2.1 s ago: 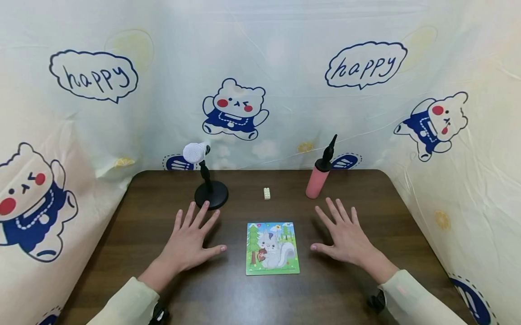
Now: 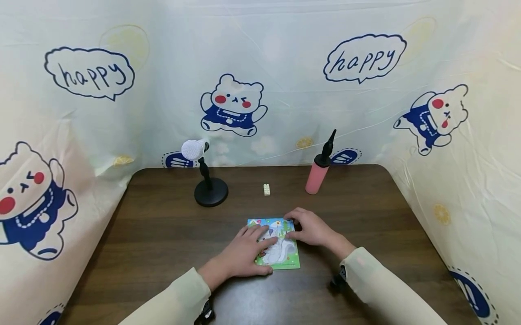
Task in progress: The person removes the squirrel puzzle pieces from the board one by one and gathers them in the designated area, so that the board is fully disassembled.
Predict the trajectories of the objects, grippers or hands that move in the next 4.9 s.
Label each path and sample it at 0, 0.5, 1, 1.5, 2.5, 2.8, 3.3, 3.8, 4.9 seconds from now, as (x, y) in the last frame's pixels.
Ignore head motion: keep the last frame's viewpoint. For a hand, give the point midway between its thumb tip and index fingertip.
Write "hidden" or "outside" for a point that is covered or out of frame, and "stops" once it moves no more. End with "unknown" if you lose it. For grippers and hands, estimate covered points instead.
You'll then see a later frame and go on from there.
green and blue corner puzzle piece: (285, 227) (285, 227) (285, 227) (284, 227) (337, 223) (350, 223) stops
left hand: (268, 254) (271, 258) (271, 258) (271, 258) (258, 255) (251, 257) (251, 257) (251, 257) (256, 258)
right hand: (277, 228) (276, 229) (277, 229) (278, 227) (329, 218) (342, 218) (344, 218) (344, 218) (270, 226)

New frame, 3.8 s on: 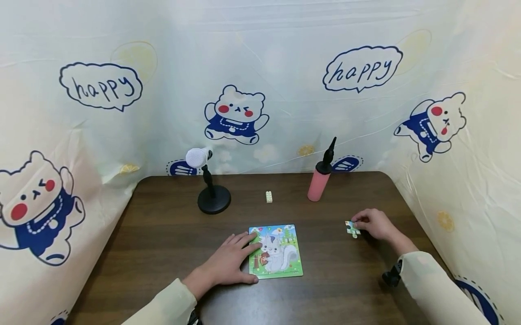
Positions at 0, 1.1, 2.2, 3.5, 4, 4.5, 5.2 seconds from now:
blue sky edge puzzle piece: (272, 234) (272, 234) (272, 233) (272, 232) (300, 224) (329, 225) (329, 228)
right hand: (346, 224) (272, 232) (268, 234) (269, 231) (297, 221) (326, 222) (325, 225)

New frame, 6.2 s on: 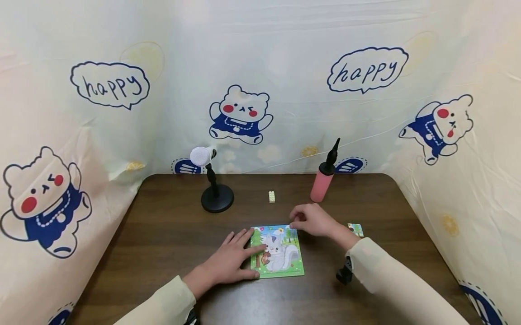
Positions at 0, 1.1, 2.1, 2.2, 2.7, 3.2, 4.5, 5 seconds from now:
green treetop corner puzzle piece: (260, 234) (259, 234) (259, 233) (260, 232) (295, 221) (310, 225) hidden (310, 224)
right hand: (284, 224) (255, 235) (258, 230) (260, 228) (291, 216) (305, 221) (289, 238) (282, 246)

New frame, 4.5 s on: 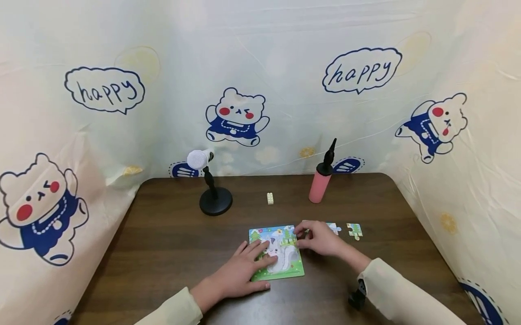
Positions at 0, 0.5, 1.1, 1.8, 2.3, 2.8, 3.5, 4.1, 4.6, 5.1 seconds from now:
white and green edge puzzle piece: (289, 250) (289, 250) (288, 250) (288, 250) (289, 249) (289, 251) (330, 249) (361, 251) stops
left hand: (267, 272) (276, 279) (277, 280) (277, 282) (277, 281) (277, 282) (277, 281) (260, 264) (259, 265) unknown
right hand: (287, 239) (281, 247) (279, 247) (279, 247) (279, 246) (279, 245) (323, 243) (352, 247) stops

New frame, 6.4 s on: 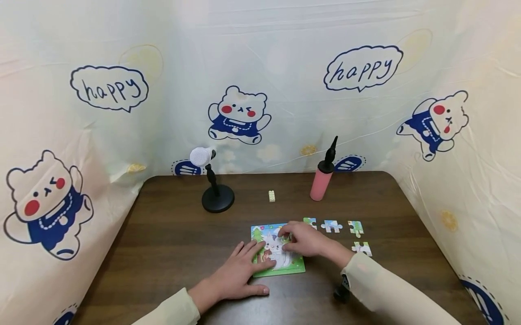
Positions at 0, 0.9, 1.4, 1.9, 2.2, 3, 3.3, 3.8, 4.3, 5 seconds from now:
white squirrel face puzzle piece: (276, 247) (276, 247) (276, 248) (275, 247) (276, 244) (326, 244) (335, 248) stops
right hand: (273, 243) (267, 245) (268, 245) (268, 243) (269, 240) (319, 235) (328, 240) (329, 242) (328, 243) (283, 237)

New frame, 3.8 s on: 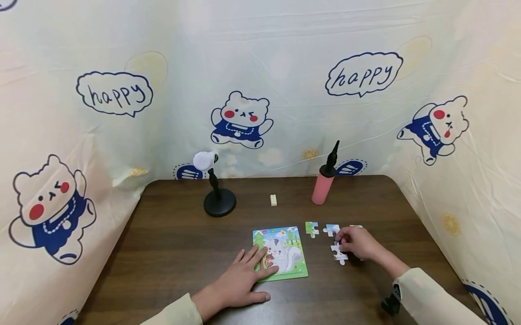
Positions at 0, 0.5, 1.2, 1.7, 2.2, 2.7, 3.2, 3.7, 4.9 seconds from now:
green tree edge puzzle piece: hidden hidden (262, 252) (262, 251) (262, 252) (263, 251) (264, 249) (298, 246) (316, 250)
left hand: (268, 283) (268, 283) (255, 256) stops
right hand: (331, 246) (331, 247) (285, 241) (260, 251) (260, 254) (260, 251) (262, 248) (296, 242) (312, 247)

